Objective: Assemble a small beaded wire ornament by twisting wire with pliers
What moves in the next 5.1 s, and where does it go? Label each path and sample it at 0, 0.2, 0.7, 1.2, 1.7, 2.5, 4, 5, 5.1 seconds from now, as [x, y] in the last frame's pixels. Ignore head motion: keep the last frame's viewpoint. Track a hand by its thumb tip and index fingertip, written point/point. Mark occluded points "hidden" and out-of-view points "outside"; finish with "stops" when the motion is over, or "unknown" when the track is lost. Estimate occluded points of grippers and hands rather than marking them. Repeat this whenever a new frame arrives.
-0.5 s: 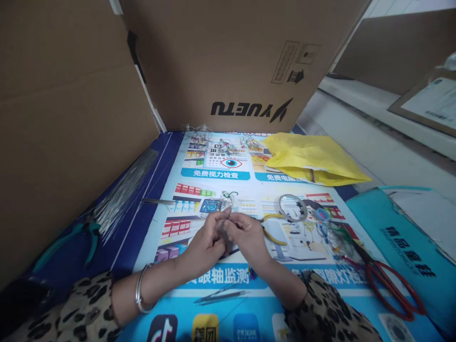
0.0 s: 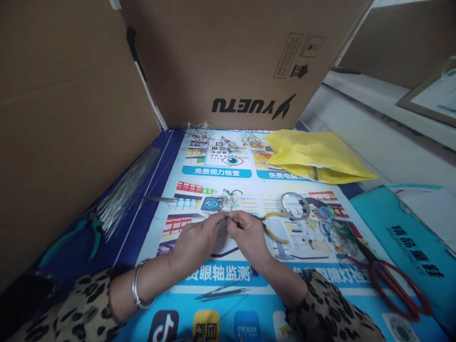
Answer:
left hand: [217, 226]/[222, 215] [218, 223]/[222, 213] [218, 225]/[220, 227] [203, 233]/[215, 230] [214, 229]/[212, 233] [220, 217]/[220, 231] [220, 217]/[223, 218] [229, 222]/[233, 224] [230, 225]/[233, 226]
right hand: [230, 221]/[226, 221] [229, 221]/[226, 222] [229, 224]/[222, 222] [230, 224]/[222, 224] [229, 222]/[229, 229] [230, 222]/[225, 224] [231, 220]/[227, 212] [236, 224]/[229, 222] [234, 231]/[223, 227]

